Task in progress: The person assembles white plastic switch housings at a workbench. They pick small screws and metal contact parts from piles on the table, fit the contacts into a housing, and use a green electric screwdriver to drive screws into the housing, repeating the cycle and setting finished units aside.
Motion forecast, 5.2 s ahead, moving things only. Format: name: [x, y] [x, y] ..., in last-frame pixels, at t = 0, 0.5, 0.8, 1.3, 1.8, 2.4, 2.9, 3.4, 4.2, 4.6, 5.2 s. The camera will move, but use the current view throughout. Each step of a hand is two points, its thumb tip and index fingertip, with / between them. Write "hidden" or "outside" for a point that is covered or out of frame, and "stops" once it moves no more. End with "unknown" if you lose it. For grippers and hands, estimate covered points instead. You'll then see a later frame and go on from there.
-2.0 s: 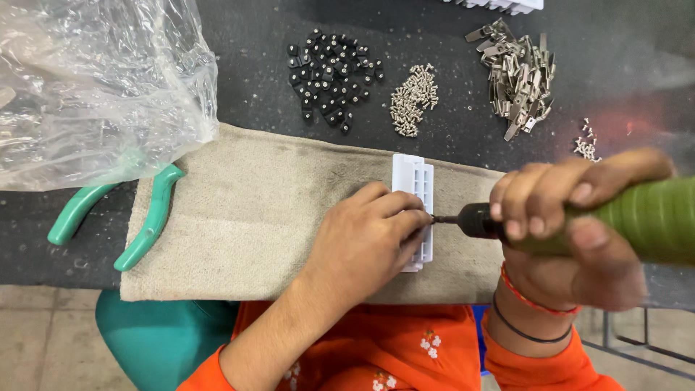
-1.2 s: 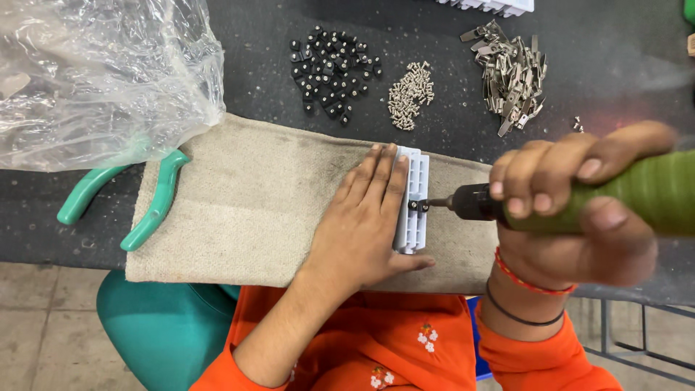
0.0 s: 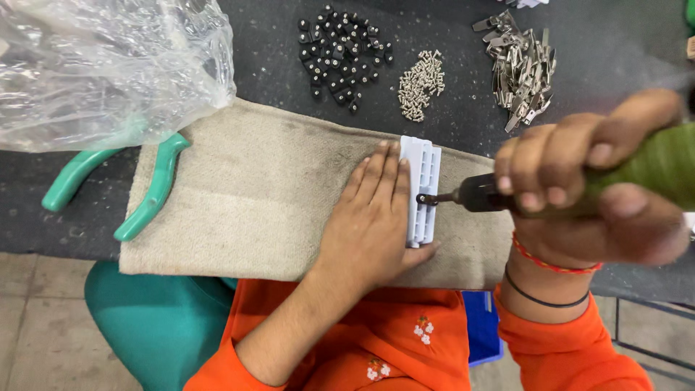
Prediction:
green electric screwdriver: [603, 182] [679, 215] outside outside outside outside stops
white plastic switch housing: [420, 193] [414, 214] [415, 208] [417, 209] [405, 210] [396, 195] [389, 192] [401, 186] [412, 188] [408, 191] [421, 201]
flat metal contact: hidden hidden hidden hidden hidden hidden [473, 104] [452, 171] [441, 195] [429, 199] [424, 202]
left hand: [431, 243]/[396, 159] [422, 233]/[421, 190] [436, 223]/[428, 183] [441, 225]/[429, 188] [427, 223]/[411, 181] [413, 197]/[417, 156] [410, 194]/[399, 161] [428, 188]/[415, 153] [425, 199]/[427, 156] [416, 205]/[424, 156] [444, 207]/[446, 168]
right hand: [623, 196]/[610, 160] outside outside outside/[692, 186] outside/[677, 143] [551, 104]/[548, 97] [472, 106]/[483, 82] [452, 195]/[456, 184] [439, 222]/[458, 196] [422, 219]/[443, 193] [419, 223]/[438, 202]

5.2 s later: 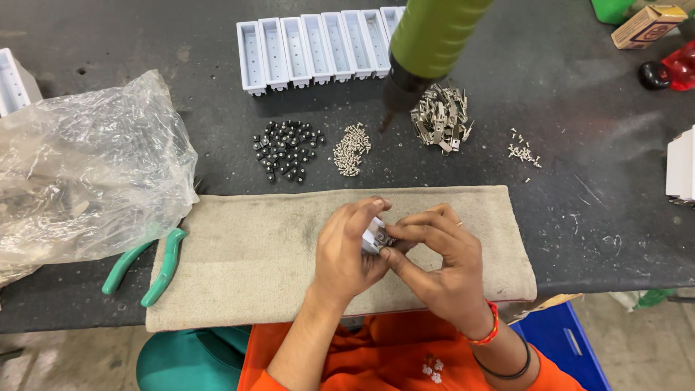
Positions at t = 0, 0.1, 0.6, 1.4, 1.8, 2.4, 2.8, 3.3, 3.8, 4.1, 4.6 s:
green electric screwdriver: [432, 38] [432, 38] [432, 38] [432, 38] [432, 38] [432, 38] [432, 38] [576, 217] [563, 240] [553, 263] [547, 290]
white plastic switch housing: [374, 236] [374, 236] [375, 245] [379, 246] [384, 248] [386, 249] [389, 240] [390, 241] [392, 243] [394, 253] [349, 242]
flat metal contact: [383, 237] [383, 237] [383, 247] [388, 249] [391, 253] [394, 251] [398, 244] [397, 244] [399, 248] [406, 257] [415, 269]
left hand: [404, 237]/[374, 204] [402, 235]/[373, 203] [406, 243]/[376, 213] [413, 244]/[380, 213] [418, 253]/[384, 214] [425, 255]/[387, 213] [424, 236]/[388, 206] [421, 243]/[387, 209] [427, 247]/[389, 209] [432, 256]/[396, 220] [442, 262]/[410, 235]
right hand: [387, 255]/[392, 233] [387, 256]/[391, 235] [364, 159]/[362, 152] [364, 164]/[366, 159] [416, 262]/[409, 245] [406, 254]/[407, 244] [517, 174]/[532, 163] [616, 217]/[598, 193] [645, 252]/[604, 217] [609, 294]/[604, 271] [679, 328]/[659, 343]

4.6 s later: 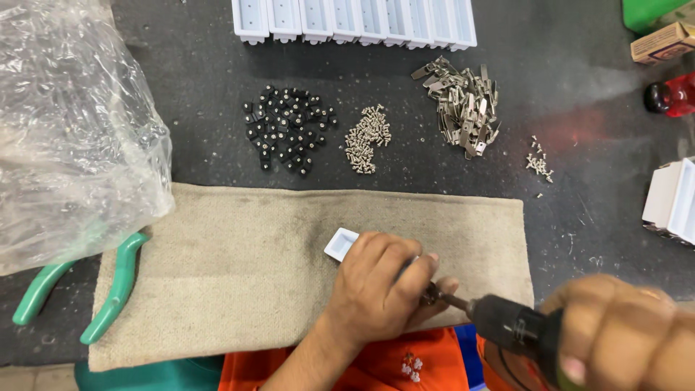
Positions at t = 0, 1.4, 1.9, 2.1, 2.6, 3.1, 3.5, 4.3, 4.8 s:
green electric screwdriver: [592, 353] [604, 9] [604, 9] [604, 9] [653, 184] [633, 234] [620, 230] [652, 51] [652, 51]
white plastic switch housing: [353, 250] [358, 261] [386, 238] [358, 237] [362, 227] [364, 231] [372, 234] [367, 228] [363, 236]
flat metal contact: [429, 292] [369, 264] hidden hidden hidden hidden hidden hidden hidden
left hand: [456, 284]/[431, 257] [391, 234]/[368, 228] [380, 266]/[368, 235] [390, 224]/[376, 198] [380, 229]/[364, 205] [381, 240]/[369, 208] [391, 242]/[374, 209] [386, 238]/[371, 204] [393, 235]/[360, 207]
right hand: outside [408, 252]/[411, 237] [390, 248]/[416, 214] [493, 223]/[496, 217] [567, 214]/[601, 172] [571, 260]/[573, 216] [526, 254]/[556, 208] [415, 266]/[419, 237] [464, 142]/[462, 135]

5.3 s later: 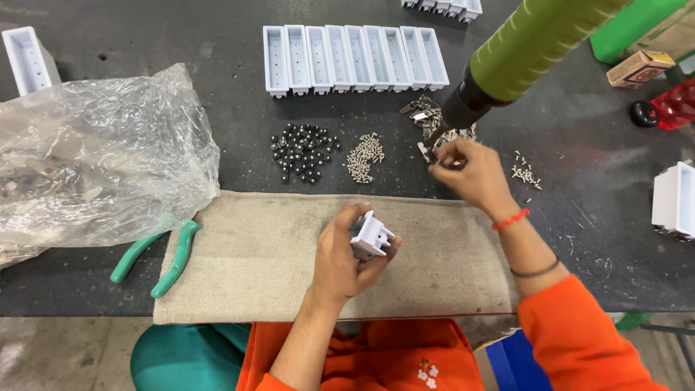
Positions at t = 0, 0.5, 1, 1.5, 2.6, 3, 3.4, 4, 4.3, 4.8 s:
green electric screwdriver: [527, 49] [527, 49] [527, 49] [527, 49] [527, 49] [527, 49] [527, 49] [527, 49] [527, 49] [581, 127]
white plastic switch housing: [370, 236] [370, 236] [371, 236] [372, 238] [373, 242] [379, 244] [387, 240] [388, 242] [390, 236] [390, 234]
flat metal contact: [427, 153] [399, 234] [418, 221] [388, 239] [382, 245] [387, 247] [394, 244] [396, 245] [398, 237] [397, 237]
left hand: [395, 239]/[366, 208] [395, 242]/[360, 205] [396, 239]/[362, 209] [386, 248]/[366, 206] [405, 241]/[375, 208] [410, 243]/[380, 210] [416, 240]/[385, 207] [424, 249]/[390, 207] [421, 241]/[389, 200] [420, 233]/[387, 201]
right hand: [433, 168]/[440, 159] [404, 248]/[407, 233] [419, 239]/[426, 216] [390, 255]/[397, 228] [379, 162]/[380, 157] [386, 176]/[387, 169] [437, 242]/[435, 227] [409, 252]/[398, 239] [409, 235]/[410, 227] [554, 146]/[558, 124]

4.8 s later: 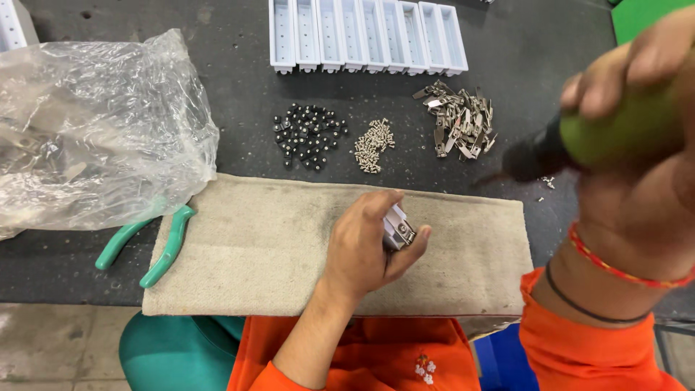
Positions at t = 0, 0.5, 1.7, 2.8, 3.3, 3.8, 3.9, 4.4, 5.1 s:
green electric screwdriver: [624, 128] [595, 228] [549, 247] outside stops
white plastic switch housing: [396, 228] [398, 227] [375, 230] [378, 223] [430, 252] [661, 190] [659, 190] [658, 198] [658, 198]
white plastic switch housing: [282, 34] [282, 34] [282, 34] [282, 34] [282, 34] [282, 34] [282, 34] [282, 34] [339, 214]
flat metal contact: [404, 231] [410, 230] [426, 252] [376, 227] hidden hidden hidden hidden hidden
left hand: [428, 229]/[396, 194] [432, 230]/[402, 191] [454, 257]/[422, 214] [387, 224]/[368, 193] [348, 254]/[313, 197] [346, 251]/[323, 209] [348, 248]/[325, 207] [278, 77]/[272, 48] [315, 153]/[321, 171]
right hand: [594, 148]/[601, 123] [636, 234]/[631, 211] [673, 300]/[658, 306] [373, 245]/[396, 234] [415, 280]/[418, 251] [630, 199]/[646, 194] [630, 202]/[650, 197] [519, 215]/[530, 213] [530, 180]/[530, 178]

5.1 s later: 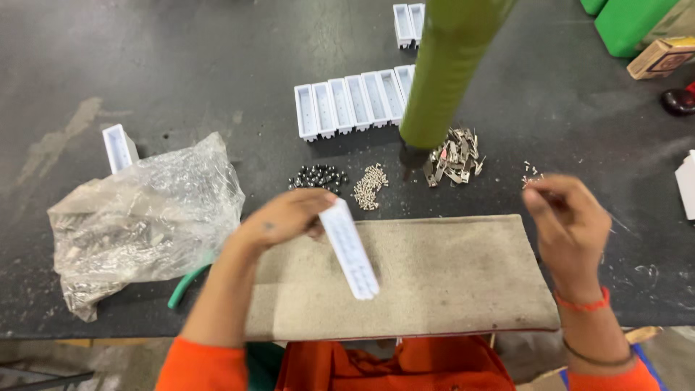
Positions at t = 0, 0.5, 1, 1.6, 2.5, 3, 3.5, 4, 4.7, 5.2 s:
green electric screwdriver: [451, 60] [452, 82] [505, 214] [489, 229] [475, 222] [494, 204] [518, 216] [513, 217] [495, 214] [488, 212]
white plastic switch housing: [349, 249] [376, 261] stops
small black knob with screw: hidden hidden hidden hidden hidden [292, 162] [394, 254] [397, 260] [403, 263] [405, 265]
left hand: [330, 201]/[339, 216] [325, 181]/[327, 178] [320, 220]/[309, 214] [318, 205]/[314, 194] [292, 173]/[293, 167] [289, 161]/[288, 155] [391, 263]/[388, 247] [393, 270]/[389, 259] [396, 280]/[396, 266] [402, 276]/[398, 267]
right hand: [529, 192]/[531, 191] [416, 94]/[431, 75] [485, 229]/[484, 216] [454, 241]/[464, 221] [447, 230]/[456, 211] [474, 208]/[481, 193] [491, 225]/[496, 207] [482, 224]/[489, 205] [465, 216]/[470, 201] [450, 216]/[465, 203]

